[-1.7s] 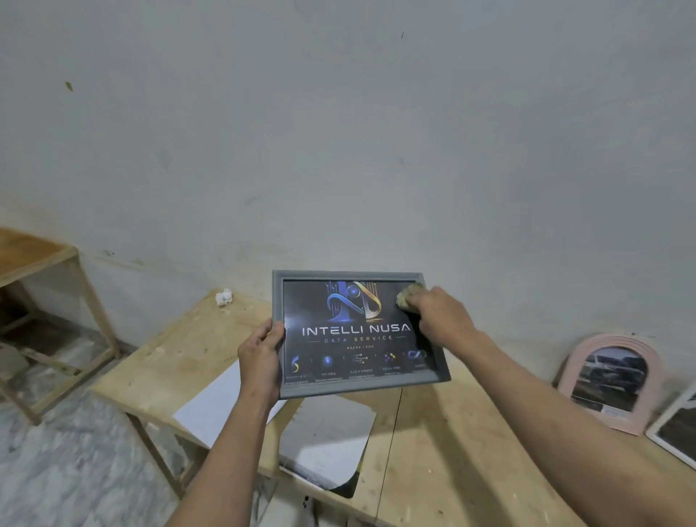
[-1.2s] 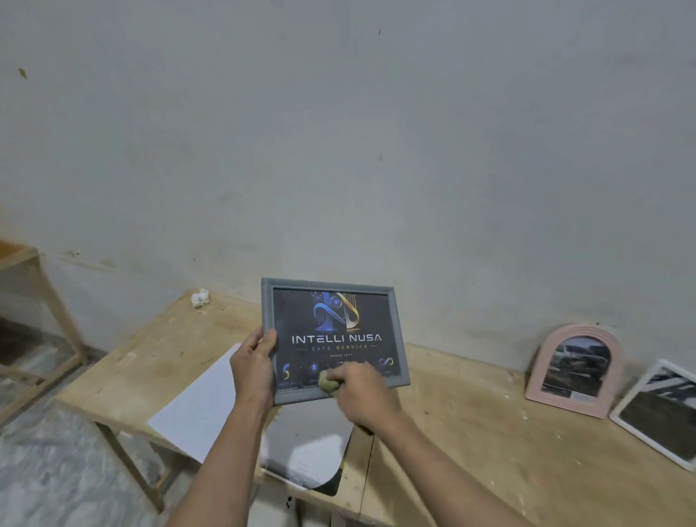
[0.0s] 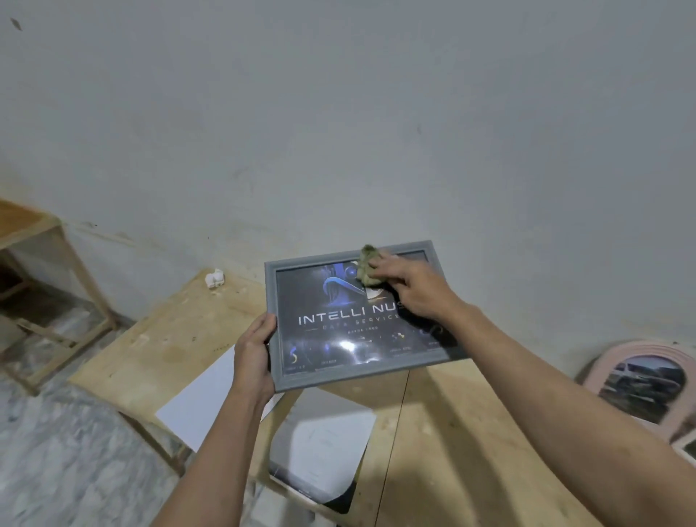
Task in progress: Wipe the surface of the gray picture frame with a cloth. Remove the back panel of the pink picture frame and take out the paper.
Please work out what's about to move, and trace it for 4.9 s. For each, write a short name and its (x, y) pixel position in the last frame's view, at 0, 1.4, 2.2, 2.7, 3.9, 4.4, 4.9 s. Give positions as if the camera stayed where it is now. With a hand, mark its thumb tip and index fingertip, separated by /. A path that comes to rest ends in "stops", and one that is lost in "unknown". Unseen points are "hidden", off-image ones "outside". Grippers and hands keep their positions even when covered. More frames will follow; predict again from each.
gray picture frame: (359, 315) (326, 349) (383, 326) (493, 325) (497, 343) stops
green cloth: (370, 266) (381, 317) hidden hidden (393, 335) stops
left hand: (278, 317)/(285, 310) (277, 343)/(282, 340) (325, 317)/(332, 317) (425, 306)/(423, 307) (440, 328)/(434, 322) (508, 359)/(523, 367) (604, 354)/(607, 355)
right hand: (394, 282)/(372, 273) (397, 325)/(386, 318) (445, 318)/(440, 314) (573, 347)/(581, 336) (560, 381)/(563, 367) (626, 423)/(635, 409) (693, 395)/outside

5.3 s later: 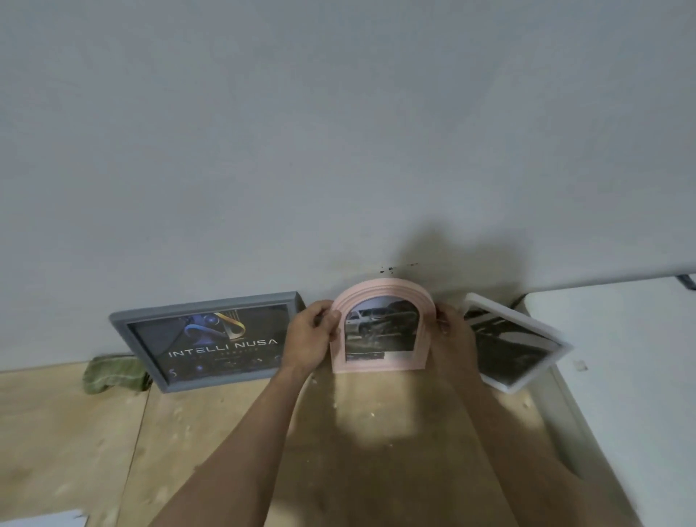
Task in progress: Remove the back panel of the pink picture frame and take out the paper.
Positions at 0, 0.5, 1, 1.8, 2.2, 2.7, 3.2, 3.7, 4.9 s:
pink arched picture frame: (382, 326) (342, 416) outside outside outside (343, 522) outside outside outside
brown arched back panel: hidden (338, 430) outside outside outside outside outside outside outside
arched paper with car dashboard print: (382, 327) hidden hidden hidden hidden hidden hidden hidden outside
left hand: (333, 313)/(338, 311) (276, 394)/(302, 407) outside outside outside outside outside outside (324, 521)/(332, 523)
right hand: (430, 310)/(425, 307) (359, 481)/(362, 481) outside outside outside outside outside outside outside/(448, 513)

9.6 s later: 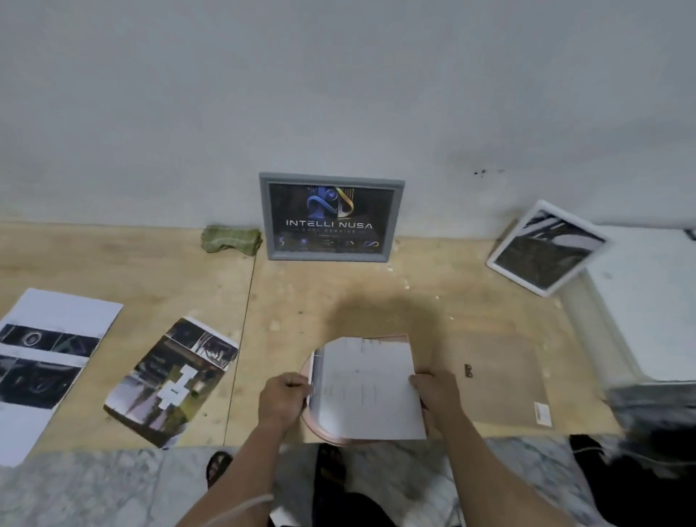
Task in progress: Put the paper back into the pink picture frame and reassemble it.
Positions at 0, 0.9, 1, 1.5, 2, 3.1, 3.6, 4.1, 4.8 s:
pink arched picture frame: (353, 391) (353, 391) (353, 391) (353, 391) (353, 391) (353, 391) (358, 393) (361, 394) (361, 375)
brown arched back panel: (495, 377) (495, 377) (495, 377) (490, 375) (496, 380) (360, 389) (358, 393) (361, 395) (361, 373)
left hand: (308, 394)/(313, 391) (334, 392)/(331, 356) (335, 387)/(332, 357) (401, 358)/(400, 352) (456, 370)/(449, 377) (302, 400)/(303, 395) (300, 403)/(301, 403) (303, 397)/(301, 403) (330, 401)/(319, 376)
right hand: (413, 385)/(408, 384) (368, 385)/(384, 352) (370, 383)/(388, 352) (461, 369)/(471, 354) (555, 407)/(558, 405) (430, 400)/(421, 405) (433, 406)/(426, 410) (422, 402)/(419, 408) (394, 404)/(395, 397)

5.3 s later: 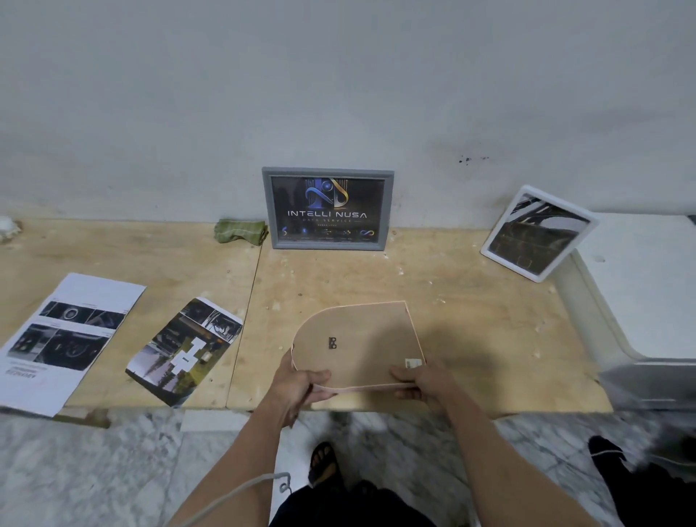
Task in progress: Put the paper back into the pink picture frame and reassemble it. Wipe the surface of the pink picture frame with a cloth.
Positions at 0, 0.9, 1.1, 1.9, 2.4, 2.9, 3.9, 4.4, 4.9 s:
green cloth: (240, 230) (240, 230) (240, 230) (240, 230) (232, 229) (186, 172) (243, 170) (262, 95) (225, 137)
pink arched picture frame: (358, 348) (379, 304) (359, 307) (212, 279) (172, 278) (186, 247) (274, 190) (298, 195) (263, 177)
arched pickup truck photo with white back: hidden hidden (358, 303) (203, 272) (160, 269) (174, 239) (267, 184) (290, 194) (254, 177)
left hand: (330, 381)/(314, 349) (324, 279)/(339, 307) (317, 301)/(318, 300) (172, 286)/(177, 285) (132, 277)/(136, 279) (141, 243)/(144, 237) (214, 188)/(225, 178) (229, 179)/(240, 166) (190, 172)/(203, 160)
right hand: (387, 373)/(391, 367) (381, 308)/(391, 316) (325, 369)/(329, 326) (246, 245)/(247, 270) (239, 232)/(245, 222) (197, 169)/(182, 159) (283, 182)/(237, 158) (303, 119)/(261, 72) (273, 141)/(213, 115)

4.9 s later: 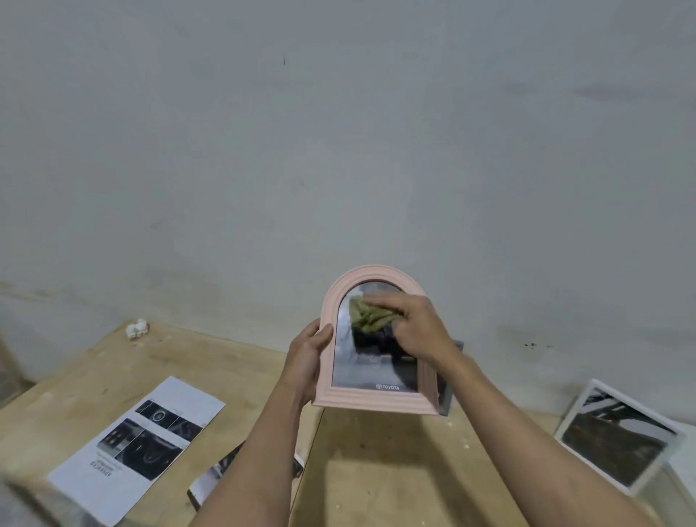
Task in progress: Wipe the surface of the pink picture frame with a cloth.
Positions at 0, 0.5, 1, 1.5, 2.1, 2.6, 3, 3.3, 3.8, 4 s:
green cloth: (370, 315) (367, 357) (397, 281) (415, 346) (365, 374) (390, 273) (351, 332) (390, 288) (370, 335) (365, 303)
pink arched picture frame: (376, 339) (360, 330) (387, 318) (378, 318) (377, 319) (393, 320) (384, 313) (390, 316) (377, 301) (397, 299)
arched pickup truck photo with white back: (375, 340) (360, 325) (386, 316) (378, 315) (376, 316) (382, 320) (385, 308) (383, 316) (377, 297) (396, 290)
left hand: (332, 330)/(341, 322) (318, 320)/(328, 315) (342, 308)/(350, 299) (333, 308)/(343, 303) (333, 310)/(341, 303) (349, 308)/(357, 300) (338, 303)/(349, 299) (343, 301)/(354, 298) (329, 291)/(339, 290) (348, 287)/(358, 287)
right hand: (402, 323)/(367, 301) (397, 359)/(359, 340) (425, 292)/(410, 280) (434, 337)/(404, 331) (378, 371)/(354, 366) (386, 290)/(393, 259) (363, 345)/(345, 315) (412, 304)/(390, 278) (395, 344)/(365, 328) (384, 311)/(360, 290)

